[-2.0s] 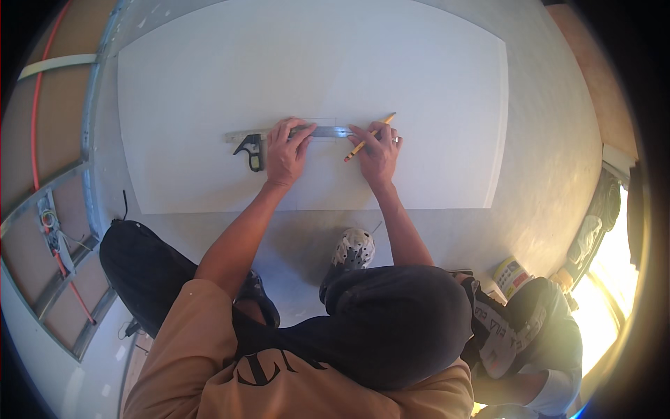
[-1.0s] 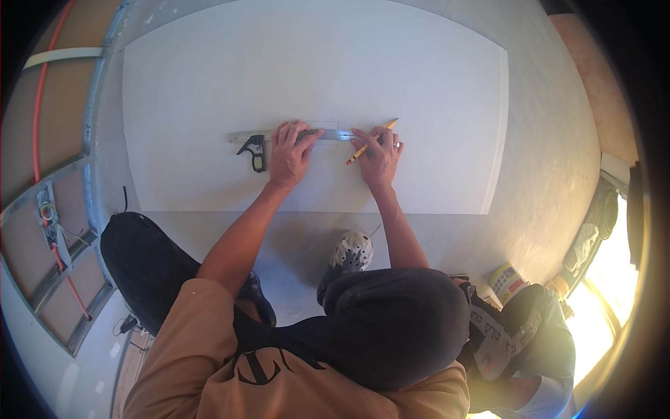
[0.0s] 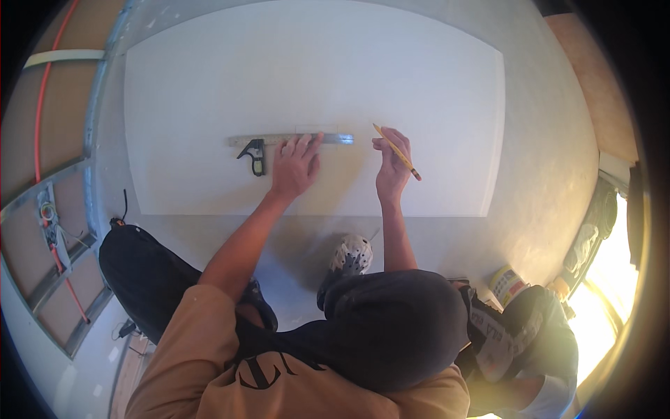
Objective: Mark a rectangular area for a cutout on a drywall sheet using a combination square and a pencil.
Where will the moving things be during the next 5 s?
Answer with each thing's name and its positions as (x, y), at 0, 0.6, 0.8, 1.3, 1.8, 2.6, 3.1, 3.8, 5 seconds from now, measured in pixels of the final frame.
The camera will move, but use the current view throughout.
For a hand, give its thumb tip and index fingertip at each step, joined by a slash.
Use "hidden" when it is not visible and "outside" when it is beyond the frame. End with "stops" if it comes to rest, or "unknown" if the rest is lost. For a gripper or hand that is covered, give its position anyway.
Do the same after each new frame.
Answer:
yellow pencil: (397, 152) (386, 160) (384, 160) (381, 161) (377, 158) (351, 156) (352, 157) (354, 161) (355, 164)
left hand: (315, 159)/(320, 137) (326, 166)/(319, 137) (326, 166)/(319, 137) (324, 166)/(320, 138) (320, 163)/(318, 136) (287, 140)/(291, 127) (284, 143)/(288, 130) (283, 142)/(283, 131) (281, 143)/(281, 132)
right hand: (385, 141)/(379, 131) (362, 144)/(366, 143) (361, 144)/(363, 144) (360, 144)/(362, 144) (364, 143)/(364, 136) (354, 140)/(356, 130) (354, 143)/(356, 133) stops

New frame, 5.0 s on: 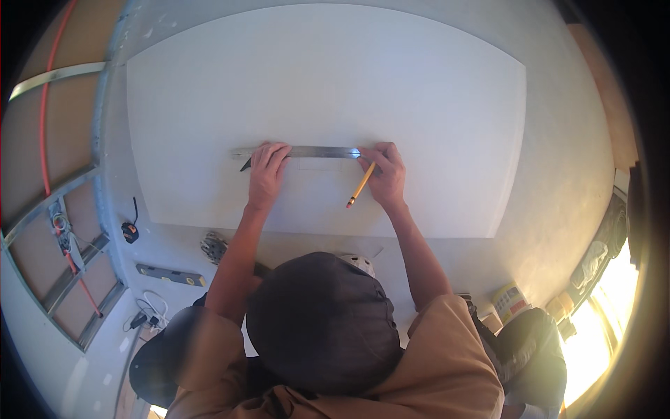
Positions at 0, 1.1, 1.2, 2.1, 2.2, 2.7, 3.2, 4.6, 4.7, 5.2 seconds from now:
yellow pencil: (363, 182) (365, 181) (365, 181) (392, 177) (400, 184) (387, 177) stops
left hand: (288, 158)/(288, 147) (288, 159)/(289, 148) (288, 159)/(290, 148) (349, 180)/(349, 152) stops
right hand: (360, 161)/(361, 149) (360, 161)/(361, 150) (360, 161)/(362, 150) (371, 156)/(369, 147) (383, 154)/(377, 145) (370, 157)/(372, 155) stops

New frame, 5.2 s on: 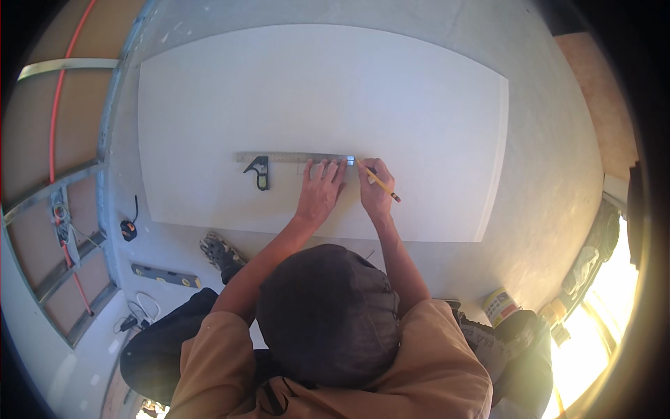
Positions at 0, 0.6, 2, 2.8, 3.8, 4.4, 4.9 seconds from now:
steel combination square with black head: (293, 157) (294, 172) stops
yellow pencil: (378, 180) (359, 190) stops
left hand: (341, 184)/(345, 159) (282, 178)/(287, 166) (285, 173)/(289, 162) (283, 172)/(287, 161) (282, 172)/(285, 161) (284, 171)/(287, 162) (333, 195)/(343, 177)
right hand: (361, 164)/(365, 165) (350, 176)/(350, 166) (354, 177)/(354, 167) stops

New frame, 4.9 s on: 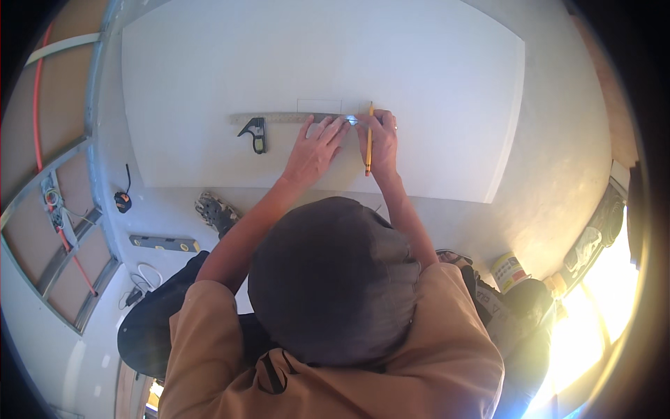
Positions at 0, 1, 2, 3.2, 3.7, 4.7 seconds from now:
steel combination square with black head: (293, 118) hidden (295, 119) (361, 134) stops
yellow pencil: (370, 139) (380, 151) (401, 153) (422, 157) stops
right hand: (361, 127)/(360, 116) (367, 132)/(365, 128) (394, 134)/(389, 129) (411, 149)/(414, 135) stops

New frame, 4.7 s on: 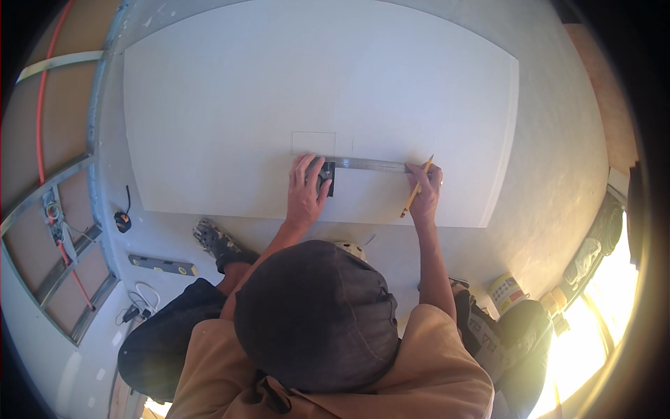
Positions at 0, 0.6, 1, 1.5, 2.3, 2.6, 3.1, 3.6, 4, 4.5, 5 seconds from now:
left hand: (329, 180)/(323, 159) (329, 181)/(323, 159) (333, 184)/(321, 163) (331, 183)/(320, 162) (330, 184)/(320, 162) (330, 183)/(320, 161) (333, 185)/(322, 160) (340, 187)/(339, 161) (335, 183)/(312, 152) (335, 182)/(306, 157) (336, 181)/(307, 157)

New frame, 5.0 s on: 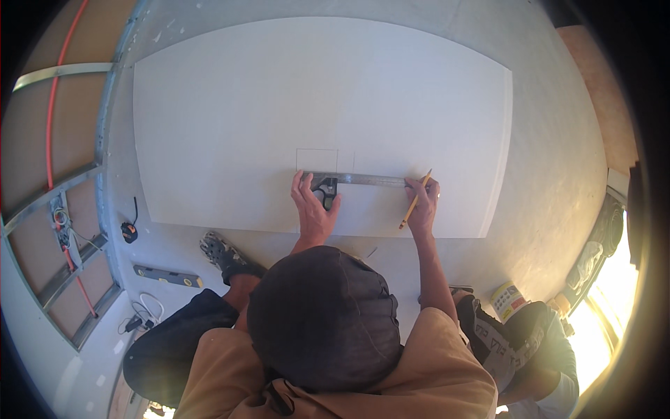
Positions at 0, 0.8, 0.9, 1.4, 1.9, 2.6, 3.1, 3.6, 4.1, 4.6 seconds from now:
steel combination square with black head: (358, 179) (356, 179) (357, 178) (358, 178) (359, 179) (353, 179) (354, 179) (357, 178) (330, 178) (329, 177)
yellow pencil: (416, 199) (415, 198) (416, 198) (391, 169) (383, 173) (400, 177) (410, 178) (433, 182) (403, 200) (397, 198)
left hand: (338, 196)/(310, 174) (374, 213)/(368, 180) (374, 212)/(369, 179) (374, 213)/(368, 179) (373, 213)/(367, 184) (372, 213)/(368, 179) (373, 213)/(368, 180) (373, 212)/(371, 179) (304, 183)/(306, 170) (302, 184)/(307, 172)
right hand: (408, 189)/(409, 180) (408, 189)/(408, 179) (409, 188)/(409, 178) (370, 169)/(367, 169) (363, 172)/(364, 172) (379, 174)/(381, 175) (389, 175)/(390, 176) (412, 173)/(409, 173) (394, 190)/(399, 178) (385, 188)/(391, 178)

